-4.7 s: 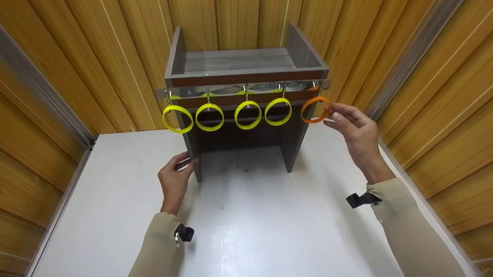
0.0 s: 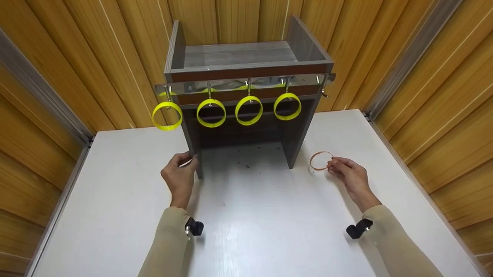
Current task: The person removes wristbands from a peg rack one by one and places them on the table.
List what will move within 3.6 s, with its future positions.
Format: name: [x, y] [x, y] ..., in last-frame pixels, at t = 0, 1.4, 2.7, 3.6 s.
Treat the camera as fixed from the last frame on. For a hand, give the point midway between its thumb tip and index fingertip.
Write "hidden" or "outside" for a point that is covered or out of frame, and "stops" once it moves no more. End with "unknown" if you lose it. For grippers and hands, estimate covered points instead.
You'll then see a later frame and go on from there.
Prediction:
orange wristband: [321, 161] [309, 169] stops
right hand: [337, 163] [324, 170] [326, 142] [311, 122]

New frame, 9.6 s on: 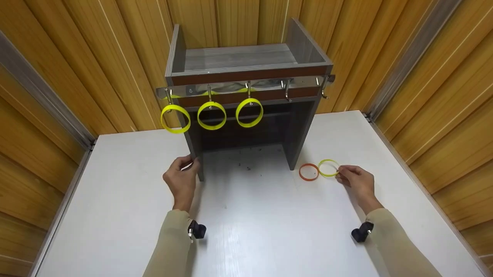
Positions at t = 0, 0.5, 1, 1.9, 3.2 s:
right hand: [345, 171] [345, 173] [344, 168] [332, 147] [296, 133]

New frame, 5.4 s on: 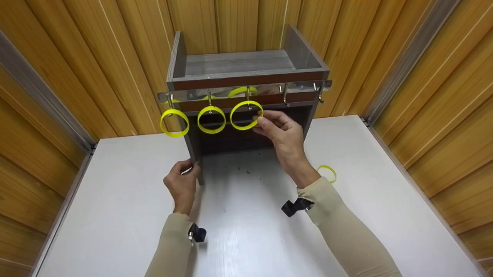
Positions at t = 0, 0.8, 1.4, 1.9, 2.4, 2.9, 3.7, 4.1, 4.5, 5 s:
yellow wristband: [246, 115] [258, 124] [279, 136] [296, 146] [311, 153] [331, 156] [346, 165] [346, 168] stops
right hand: [264, 120] [276, 129] [295, 142] [312, 151] [327, 160] [346, 162] [359, 171] [360, 173] stops

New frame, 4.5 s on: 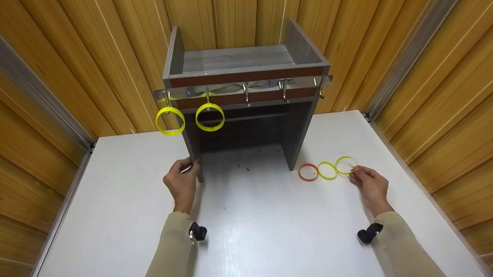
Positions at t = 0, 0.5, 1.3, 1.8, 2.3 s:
right hand: [360, 170] [360, 172] [343, 162] [322, 154] [296, 149]

